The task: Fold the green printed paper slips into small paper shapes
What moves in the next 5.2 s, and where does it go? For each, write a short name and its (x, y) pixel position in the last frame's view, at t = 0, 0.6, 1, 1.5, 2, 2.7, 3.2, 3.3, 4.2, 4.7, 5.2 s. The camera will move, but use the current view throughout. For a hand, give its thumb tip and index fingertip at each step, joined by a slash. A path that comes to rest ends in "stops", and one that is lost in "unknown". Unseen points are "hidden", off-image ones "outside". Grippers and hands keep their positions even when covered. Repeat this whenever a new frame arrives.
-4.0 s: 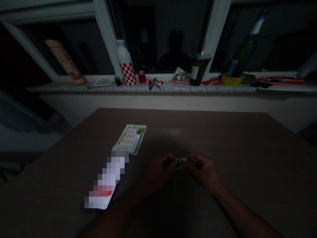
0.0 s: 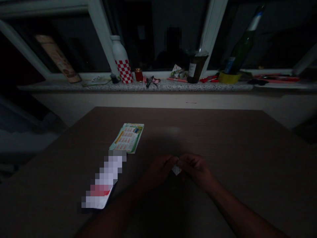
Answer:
small folded green printed paper slip: (176, 169) (178, 162) (178, 161) (178, 162) (178, 174) (184, 168) (188, 165) (188, 165) (185, 179) (184, 172) (180, 167)
left hand: (176, 159)/(173, 170) (175, 156)/(172, 169) (175, 157)/(173, 168) (174, 160)/(173, 167) (176, 165)/(173, 174) (177, 167)/(174, 175) (187, 182)/(184, 187) (187, 183)/(184, 188) (184, 173)/(178, 182) (182, 170)/(178, 180) (179, 165)/(178, 174)
right hand: (178, 163)/(179, 168) (179, 159)/(179, 146) (179, 159)/(179, 147) (179, 161)/(178, 164) (177, 165)/(179, 171) (184, 155)/(184, 160) (188, 150)/(187, 155) (189, 150)/(187, 155) (183, 159)/(181, 163) (182, 158)/(180, 160) (180, 164)/(183, 178)

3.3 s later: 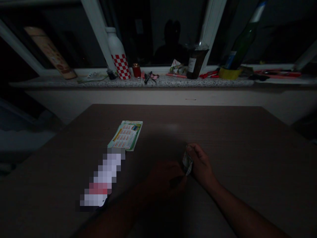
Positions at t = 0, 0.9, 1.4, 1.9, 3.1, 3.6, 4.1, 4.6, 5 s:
small folded green printed paper slip: (187, 162) (184, 175) (183, 169) (178, 164) (176, 161) (176, 161) (175, 163) (174, 163) (173, 160)
left hand: (186, 180)/(183, 184) (183, 170)/(177, 179) (181, 166)/(177, 177) (178, 162)/(177, 170) (175, 163)/(178, 163) (177, 163)/(177, 166) (177, 164)/(176, 166) (175, 161)/(175, 163) (172, 156)/(170, 161)
right hand: (187, 147)/(186, 152) (182, 156)/(180, 160) (181, 155)/(179, 157) (179, 161)/(182, 175) (179, 163)/(177, 162) (178, 164)/(175, 164) (177, 164)/(175, 164) (176, 161)/(174, 161) (178, 158)/(175, 159)

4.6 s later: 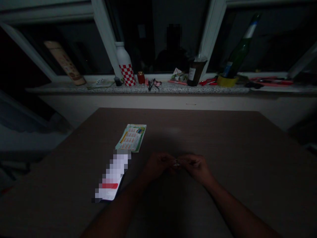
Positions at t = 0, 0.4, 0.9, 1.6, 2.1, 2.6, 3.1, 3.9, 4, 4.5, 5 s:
small folded green printed paper slip: (176, 163) (176, 160) (178, 161) (177, 158) (177, 157) (178, 155) (178, 155) (175, 160) (174, 160) (170, 155) (159, 143)
left hand: (177, 161)/(177, 163) (174, 157)/(172, 161) (174, 157)/(173, 161) (173, 158)/(173, 157) (173, 161)/(172, 154) (173, 158)/(173, 154) (178, 162)/(176, 163) (175, 160)/(175, 164) (174, 160)/(175, 162) (170, 158)/(171, 163) (152, 143)/(149, 140)
right hand: (178, 161)/(176, 161) (179, 159)/(177, 160) (183, 159)/(179, 162) (183, 156)/(181, 161) (183, 154)/(180, 157) (181, 158)/(180, 153) (178, 156)/(179, 148) (179, 162)/(180, 163) (179, 162)/(175, 160) (171, 162)/(167, 160) (163, 147)/(161, 146)

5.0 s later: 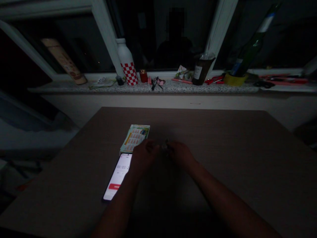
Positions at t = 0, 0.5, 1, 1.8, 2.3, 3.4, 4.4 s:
small folded green printed paper slip: (164, 145) (159, 141) stops
green printed paper slip: (135, 137) (138, 139) (138, 138) (143, 141) (181, 173) (180, 186) (181, 174)
left hand: (158, 146)/(154, 143) (136, 153)/(139, 146) (136, 149)/(139, 150) (149, 148)/(148, 148) (186, 159)/(184, 160) (171, 176)/(180, 167) (173, 167)/(175, 161)
right hand: (167, 149)/(165, 148) (161, 142)/(160, 141) (166, 144)/(164, 142) (171, 156)/(170, 144) (193, 167)/(191, 152) (190, 178)/(186, 166) (190, 183)/(186, 163)

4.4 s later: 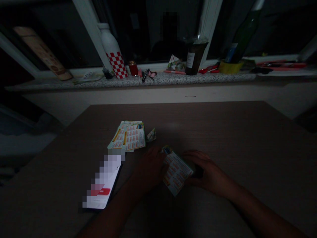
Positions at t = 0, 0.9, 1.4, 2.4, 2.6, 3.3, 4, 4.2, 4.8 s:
green printed paper slip: (175, 171) (184, 173) (180, 172) stops
left hand: (166, 164)/(168, 157) (179, 175)/(178, 170) (171, 171)/(175, 166) (176, 177)/(178, 167) (169, 168)/(171, 159) unknown
right hand: (186, 181)/(180, 159) (188, 167)/(188, 163) (187, 171)/(180, 170) (185, 174)/(181, 171) (186, 173)/(181, 170) (185, 173)/(180, 171) (183, 175)/(177, 172) stops

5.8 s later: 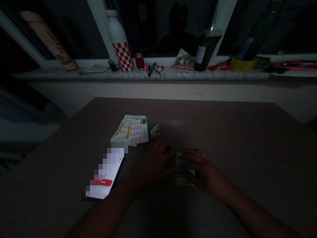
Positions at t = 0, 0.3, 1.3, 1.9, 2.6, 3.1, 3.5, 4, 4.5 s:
left hand: (176, 170)/(178, 155) (176, 170)/(178, 155) (174, 168)/(175, 154) (172, 160)/(173, 153) (176, 158)/(172, 156) (176, 157)/(172, 155) (176, 157)/(171, 156) (177, 161)/(172, 156) (176, 162)/(172, 156)

